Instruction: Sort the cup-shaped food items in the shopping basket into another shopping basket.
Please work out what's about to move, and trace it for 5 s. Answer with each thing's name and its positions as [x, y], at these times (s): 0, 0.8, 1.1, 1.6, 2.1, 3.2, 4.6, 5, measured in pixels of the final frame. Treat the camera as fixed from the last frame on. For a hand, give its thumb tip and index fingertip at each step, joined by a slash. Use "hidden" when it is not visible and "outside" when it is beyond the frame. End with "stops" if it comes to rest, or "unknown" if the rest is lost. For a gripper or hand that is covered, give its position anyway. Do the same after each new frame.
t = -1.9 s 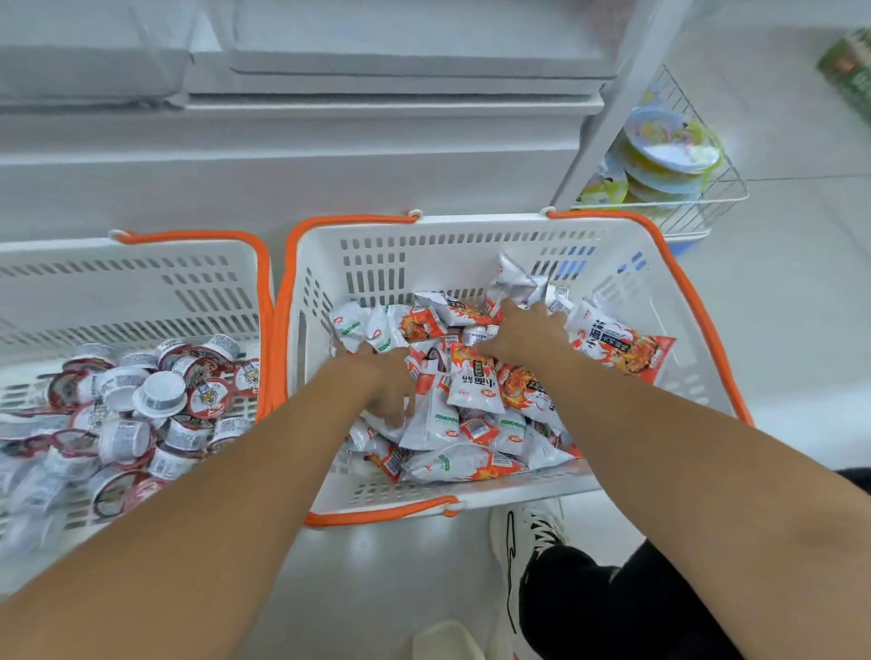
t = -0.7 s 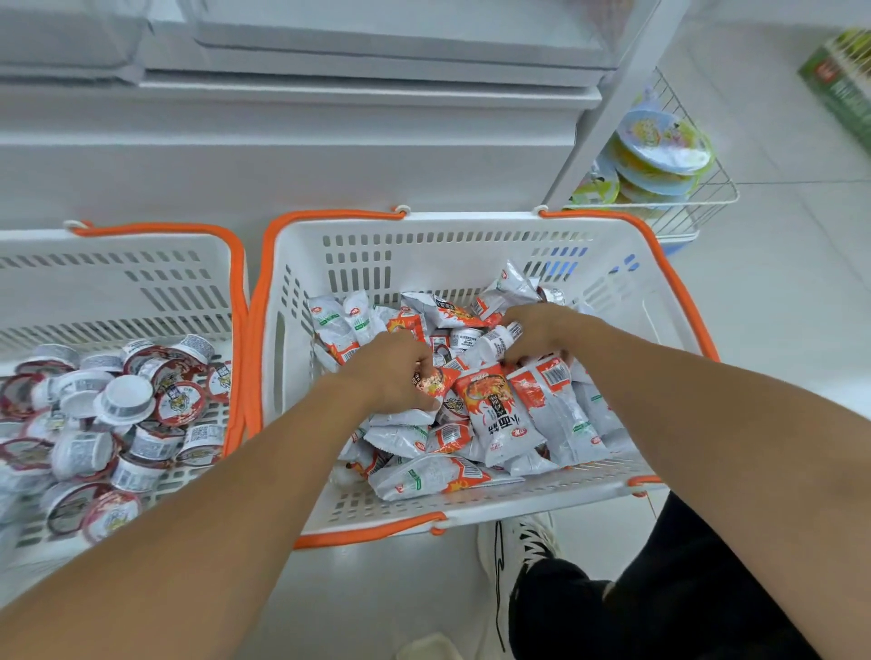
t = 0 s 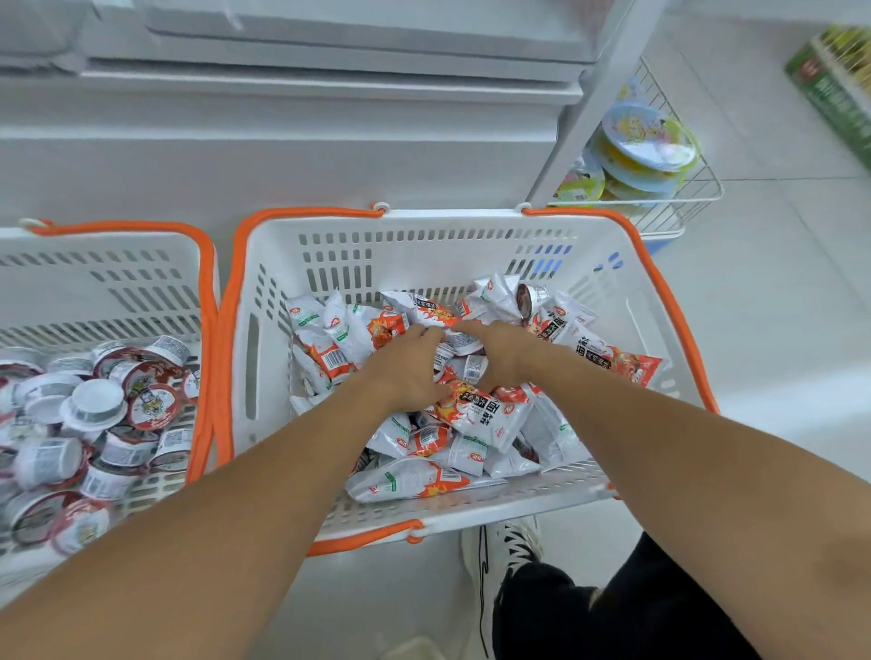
handful of small white cups with red lids: [459, 359] [365, 265] [88, 264] hidden hidden hidden hidden hidden
small white cups with red-brown lids: [474, 369] [381, 282] [192, 260] [6, 472] hidden hidden hidden hidden
pile of white and orange snack packets: [465, 395] [401, 394] [401, 394] [401, 394] [450, 394] stops
left hand: [455, 390]/[444, 329] [364, 236]/[354, 239] [81, 236]/[76, 250] outside [423, 379]/[423, 357] [428, 434]/[399, 376] [462, 412]/[416, 353] [433, 416]/[404, 356]
right hand: [481, 390]/[454, 322] [359, 298]/[335, 233] [153, 256]/[172, 220] outside/[3, 418] [438, 385]/[436, 363] [468, 391]/[469, 373] [456, 342]/[458, 335] [417, 363]/[440, 309]

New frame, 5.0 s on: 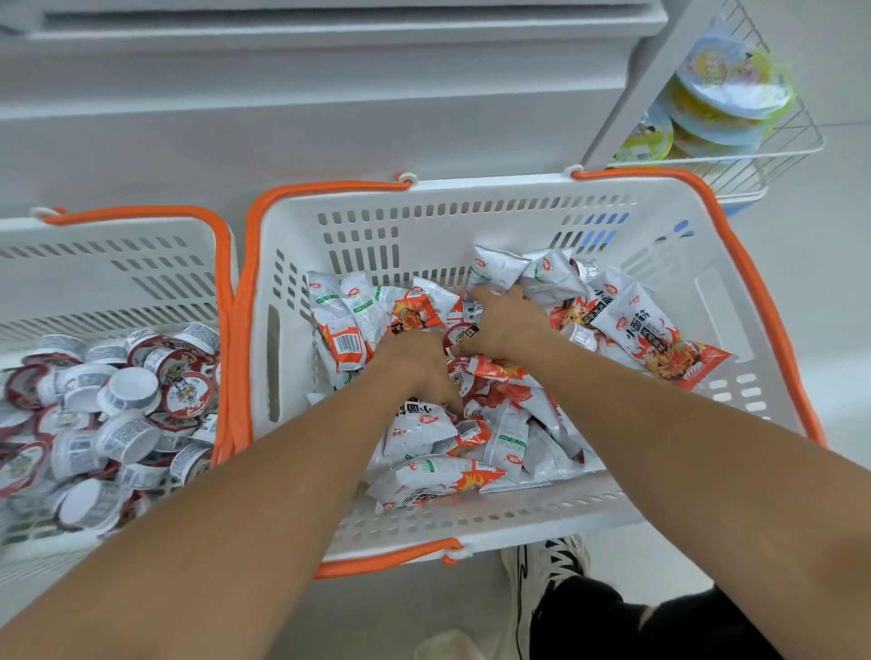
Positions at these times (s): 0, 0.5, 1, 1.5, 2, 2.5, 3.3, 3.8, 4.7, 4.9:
small white cup with red lid: hidden [434, 339] [397, 347] [403, 358] [388, 357] outside hidden hidden hidden hidden
pair of small white cups with red lids: hidden hidden [463, 308] [458, 335] [473, 319] [163, 270] hidden hidden hidden hidden
small white cup with red lid: hidden hidden hidden hidden hidden hidden hidden hidden [69, 195] outside
pile of white and orange snack packets: [490, 381] [490, 380] [487, 376] [490, 374] [490, 374] [490, 374] [484, 373] [489, 373] [434, 411] [434, 411]
left hand: [469, 409]/[437, 342] [434, 374]/[422, 343] [397, 384]/[389, 335] [399, 393]/[390, 339] [394, 392]/[381, 349] [55, 311]/[37, 304] [415, 321]/[413, 284] [423, 422]/[407, 400] [129, 213]/[110, 185] outside
right hand: [451, 351]/[476, 290] [443, 351]/[448, 329] [438, 372]/[461, 332] [448, 363]/[464, 320] [449, 321]/[467, 314] [115, 310]/[153, 274] [449, 336]/[455, 318] [452, 353]/[469, 330] [261, 228]/[277, 259] [202, 226]/[224, 253]

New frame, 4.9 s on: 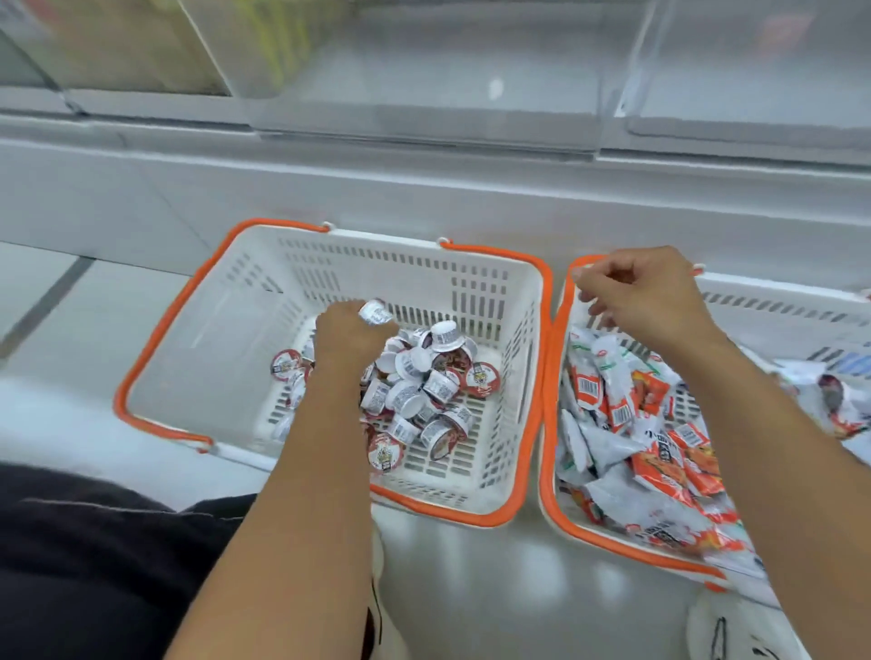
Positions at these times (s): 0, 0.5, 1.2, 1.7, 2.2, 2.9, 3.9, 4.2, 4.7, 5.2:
handful of small white cups with red lids: hidden hidden hidden hidden hidden [669, 470] [686, 448] [682, 451] [673, 460] [670, 460]
pile of white and orange snack packets: [653, 449] [734, 444] [771, 460] [778, 457] [827, 464] [780, 447] [780, 435] [791, 436] [781, 442] [780, 441]
left hand: [395, 323]/[378, 318] [615, 338]/[624, 324] [571, 391]/[572, 396] [570, 413]/[554, 406] [672, 515]/[639, 471] [623, 495]/[625, 483] [638, 481]/[637, 445] [676, 483]/[658, 438] [647, 477]/[656, 445] [642, 477]/[649, 451]
right hand: [578, 271]/[580, 291] [557, 446]/[564, 376] [581, 465]/[578, 427] [731, 460]/[705, 429] [729, 466]/[729, 464] [730, 500]/[725, 473] [702, 490]/[701, 431] [698, 490]/[698, 451] [695, 481]/[692, 438] [689, 487]/[657, 428]

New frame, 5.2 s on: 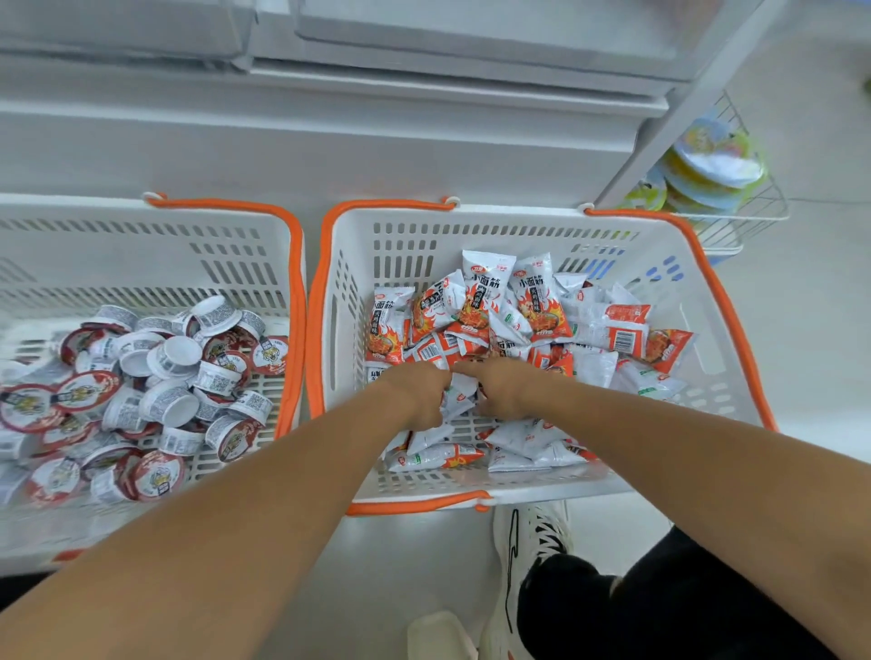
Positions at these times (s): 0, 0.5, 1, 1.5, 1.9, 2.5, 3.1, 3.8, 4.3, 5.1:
handful of small white cups with red lids: [461, 391] [476, 348] [156, 361] hidden hidden hidden hidden hidden hidden hidden
pile of white and orange snack packets: [510, 363] [471, 384] [471, 384] [471, 384] [519, 370] [517, 365] [513, 363] [509, 365] stops
left hand: [438, 414]/[445, 386] [453, 373]/[439, 323] [131, 363]/[94, 374] [414, 299]/[407, 293] [399, 354]/[385, 292] [409, 397]/[402, 372] [426, 402]/[440, 368] [383, 329]/[392, 305] [413, 460]/[409, 390] [442, 381]/[455, 359]
right hand: [480, 410]/[453, 362] [482, 359]/[462, 333] [149, 376]/[141, 331] [422, 259]/[441, 259] [404, 396]/[387, 357] [425, 383]/[469, 320] [463, 374]/[450, 346] [432, 384]/[416, 333] [454, 430]/[461, 430] [447, 373]/[439, 384]

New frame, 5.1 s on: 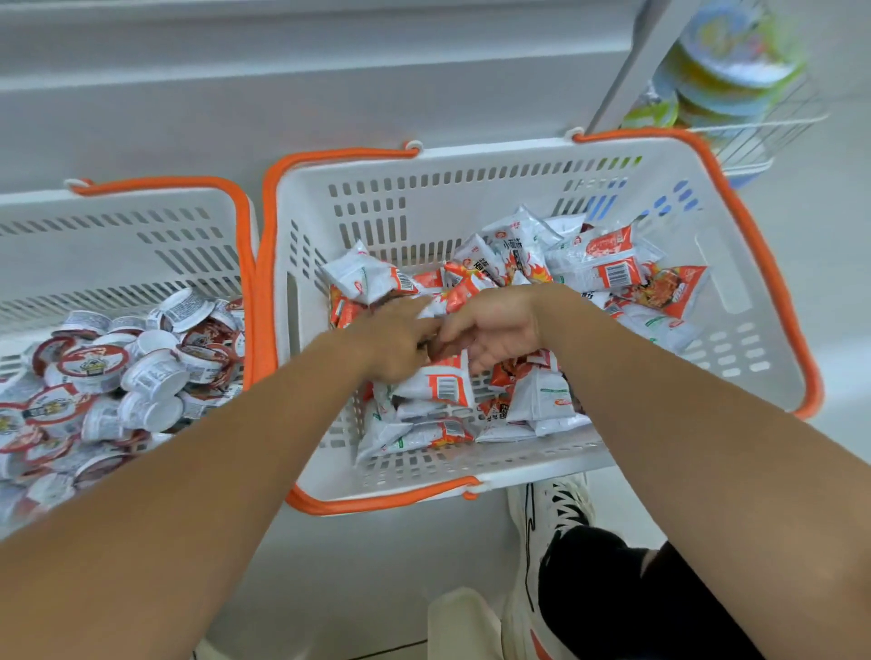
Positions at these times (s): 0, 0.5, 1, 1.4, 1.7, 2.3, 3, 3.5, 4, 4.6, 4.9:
small white cup with red lid: hidden hidden hidden hidden hidden hidden [481, 400] [573, 391] [522, 362] [567, 389] [588, 401]
small white cup with red lid: hidden hidden hidden hidden hidden [570, 397] [570, 397] [594, 395] hidden hidden hidden
pile of white and orange snack packets: [497, 333] [502, 328] [495, 331] [499, 333] [497, 335] [481, 339] [478, 335] [485, 331] [473, 333] stops
left hand: [435, 352]/[450, 327] [435, 341]/[438, 301] [448, 385]/[427, 351] [434, 313]/[445, 273] [442, 368]/[434, 315] [442, 390]/[445, 349] [457, 428]/[462, 381] [532, 416]/[494, 365] [407, 420]/[394, 377] [513, 431]/[498, 359] [472, 430]/[482, 363]
right hand: [439, 344]/[432, 356] [434, 339]/[444, 340] [491, 306]/[530, 292] [440, 374]/[432, 341] [493, 364]/[526, 334] [484, 373]/[482, 372] [475, 397]/[468, 404] [562, 391]/[563, 392] [493, 357]/[491, 353] [539, 386]/[543, 391] [558, 397]/[563, 395]

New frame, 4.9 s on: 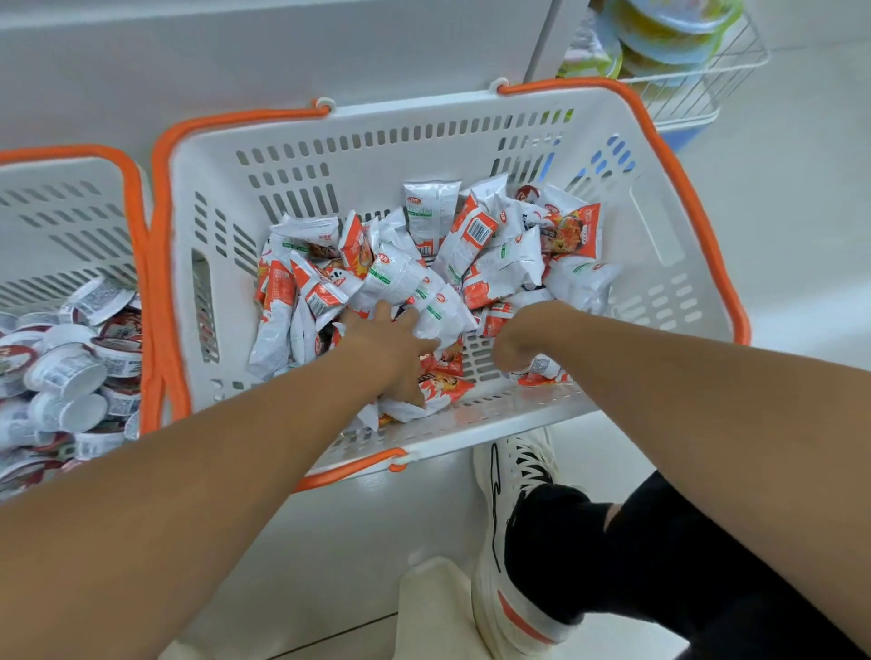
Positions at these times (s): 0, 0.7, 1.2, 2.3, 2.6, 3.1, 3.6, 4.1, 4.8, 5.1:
small white cup with red lid: [544, 365] [373, 197] outside hidden hidden hidden hidden hidden hidden hidden
small white cup with red lid: hidden hidden hidden hidden hidden hidden hidden hidden [67, 186] [27, 345]
pile of white and orange snack packets: [422, 299] [374, 323] [374, 323] [434, 303] [422, 296] [416, 303] [417, 304] [421, 309] [378, 327] [378, 327]
left hand: [428, 402]/[437, 335] [370, 231]/[342, 186] outside [409, 335]/[419, 279] [433, 365]/[438, 315] [413, 364]/[425, 290] [427, 351]/[404, 305] [413, 363]/[418, 306] [139, 219]/[78, 170] [73, 357]/[24, 344]
right hand: [514, 362]/[521, 361] [319, 157]/[324, 195] outside [421, 331]/[401, 323] [460, 303]/[451, 251] [428, 310]/[425, 309] [414, 341]/[415, 318] [508, 327]/[480, 299] [212, 178]/[230, 192] [313, 206]/[328, 220]

